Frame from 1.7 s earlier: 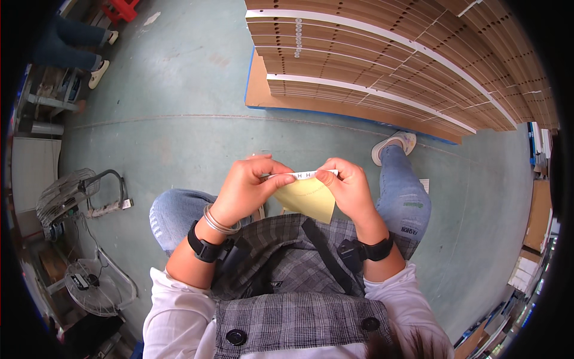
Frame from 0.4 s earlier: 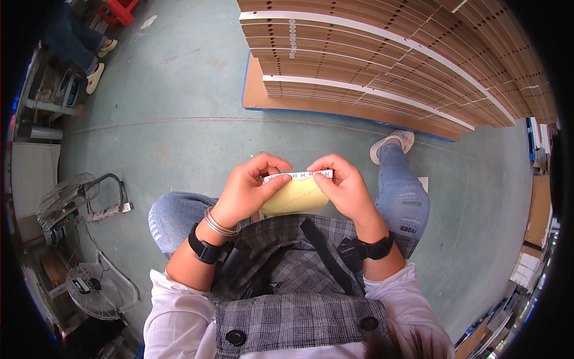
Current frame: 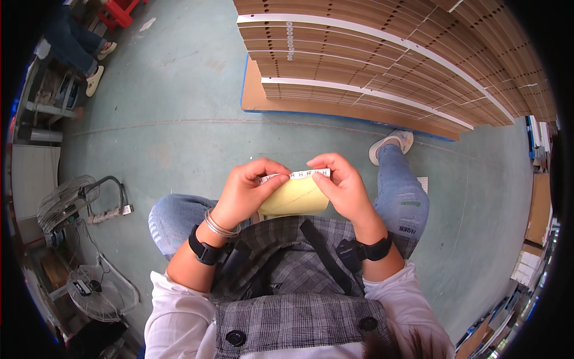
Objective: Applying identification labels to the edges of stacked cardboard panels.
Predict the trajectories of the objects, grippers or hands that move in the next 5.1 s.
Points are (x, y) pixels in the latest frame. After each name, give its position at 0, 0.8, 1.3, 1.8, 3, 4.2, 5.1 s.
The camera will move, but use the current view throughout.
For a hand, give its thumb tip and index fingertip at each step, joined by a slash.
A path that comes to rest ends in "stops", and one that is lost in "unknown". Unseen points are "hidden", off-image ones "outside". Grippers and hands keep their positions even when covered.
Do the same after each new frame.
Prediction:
yellow label backing sheet: (295, 192) (294, 190) (296, 188) (292, 191) (297, 183) (300, 186) (302, 181)
left hand: (285, 179)/(285, 175) (280, 175)/(276, 167) (277, 174)/(275, 169) (276, 173)/(276, 170) (273, 169)/(275, 164) (273, 169)/(276, 163) (268, 164)/(267, 159)
right hand: (312, 175)/(309, 169) (316, 169)/(315, 164) (318, 168)/(318, 171) (317, 172)/(315, 167) (328, 164)/(325, 151) (333, 160)/(330, 144) (336, 158)/(332, 143)

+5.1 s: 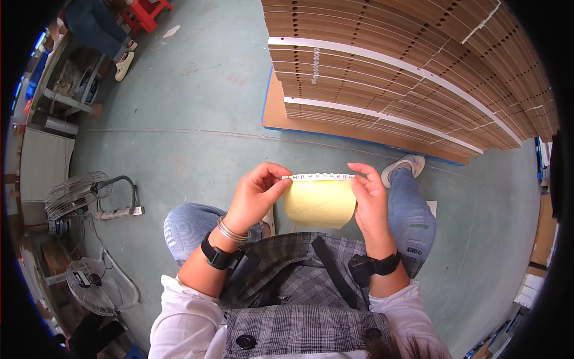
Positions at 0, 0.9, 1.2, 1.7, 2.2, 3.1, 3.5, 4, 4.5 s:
yellow label backing sheet: (319, 199) (311, 196) (311, 201) (308, 204) (304, 202) (303, 202) (308, 203) (303, 211) (287, 195)
left hand: (288, 181)/(288, 177) (293, 182)/(293, 182) (297, 186)/(297, 184) (304, 190)/(303, 190) (293, 189)/(295, 183) (287, 183)/(288, 182) (297, 185)/(301, 185) (298, 190)/(299, 190) (275, 173)/(277, 174)
right hand: (352, 179)/(349, 165) (337, 184)/(334, 169) (321, 191)/(319, 182) (321, 192)/(319, 190) (318, 188)/(314, 187) (325, 186)/(317, 191) (334, 185)/(329, 192) (325, 189)/(321, 187) (323, 104)/(316, 77)

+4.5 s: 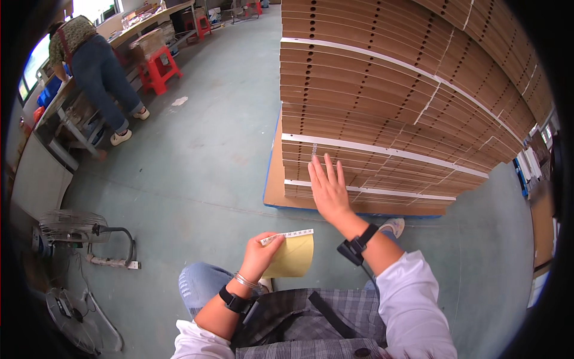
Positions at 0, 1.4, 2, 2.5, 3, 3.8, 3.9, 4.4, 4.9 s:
yellow label backing sheet: (291, 254) (288, 255) (289, 256) (285, 253) (292, 256) (298, 290) (297, 292) (296, 288) (294, 236)
left hand: (282, 237)/(283, 239) (277, 242)/(277, 243) (278, 243)/(279, 244) (274, 240)/(275, 241) (284, 240)/(286, 240) (288, 272)/(288, 268) (288, 273)/(289, 270) (290, 267)/(290, 264) (291, 223)/(291, 220)
right hand: (317, 184)/(313, 164) (329, 178)/(321, 160) (331, 187)/(326, 169) (326, 201)/(323, 187) (310, 237)/(308, 235) (326, 270)/(326, 270) (326, 272)/(327, 272) (327, 261)/(327, 262) (336, 201)/(336, 201)

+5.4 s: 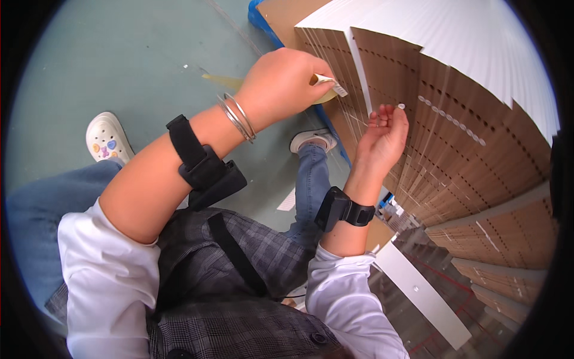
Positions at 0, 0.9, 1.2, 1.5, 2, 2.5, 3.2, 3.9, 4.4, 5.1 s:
yellow label backing sheet: (326, 91) (321, 66) (321, 61) (324, 65) (325, 94) (322, 98) (323, 93) (325, 94) (325, 94) (327, 101)
small round H sticker: (401, 106) (413, 98) (416, 95) (420, 92) (419, 91) (419, 91) hidden hidden hidden hidden
left hand: (328, 84)/(323, 78) (325, 55)/(323, 55) (327, 47)/(323, 47) (330, 54)/(326, 55) (332, 72)/(324, 68) (332, 72)/(325, 70) (332, 66)/(323, 65) (330, 70)/(322, 67) (334, 70)/(326, 67) (339, 83)/(329, 78)
right hand: (401, 111)/(398, 110) (421, 104)/(417, 104) (423, 103)/(420, 104) (420, 102)/(410, 103) (362, 96)/(367, 91) (356, 92)/(359, 89) (413, 97)/(407, 100) (413, 93)/(406, 95) (413, 91)/(406, 94) (354, 97)/(359, 94)

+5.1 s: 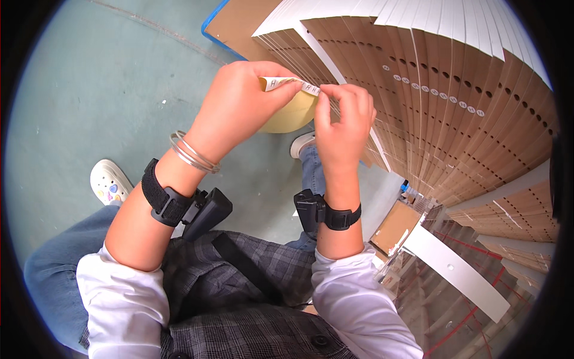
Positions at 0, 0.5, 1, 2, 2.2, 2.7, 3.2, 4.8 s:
yellow label backing sheet: (292, 109) (289, 108) (288, 109) (280, 110) (280, 110) (284, 101) (286, 102) (282, 107)
small round H sticker: hidden (358, 82) (378, 68) stops
left hand: (296, 87)/(288, 84) (291, 81)/(283, 80) (289, 84)/(283, 81) (286, 87)/(280, 84) (286, 84)/(281, 84) (282, 77)/(277, 78) (282, 79)/(277, 79) (282, 83)/(275, 84)
right hand: (323, 96)/(327, 91) (349, 85)/(351, 87) (376, 70)/(373, 74) (311, 92)/(314, 90) (310, 92)/(313, 91) (366, 74)/(366, 79) (367, 68)/(363, 76) (356, 72)/(354, 76)

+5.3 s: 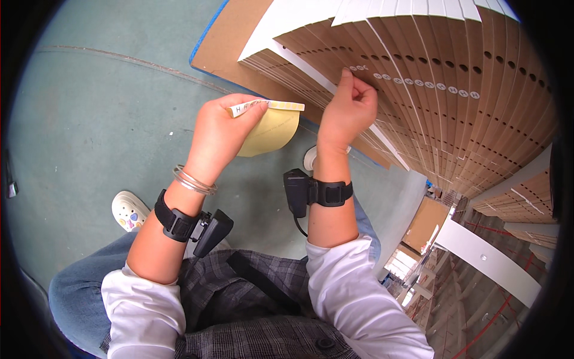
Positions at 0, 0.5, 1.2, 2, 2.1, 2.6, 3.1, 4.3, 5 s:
yellow label backing sheet: (272, 127) (264, 130) (270, 120) (270, 116) (267, 118) (255, 118) (265, 117) (256, 123) (263, 122)
left hand: (265, 105)/(262, 106) (267, 111)/(265, 110) (257, 104)/(250, 107) (259, 104)/(255, 105) (259, 105)/(256, 106) (258, 105)/(252, 107) (245, 99)/(241, 104) (259, 107)/(255, 110) (250, 100)/(248, 106)
right hand: (345, 75)/(345, 83) (278, 110)/(281, 107) (338, 77)/(338, 81) (323, 88)/(325, 92) (300, 97)/(304, 97) (270, 111)/(274, 110) (330, 80)/(331, 83) (271, 113)/(275, 109) (323, 76)/(321, 79)

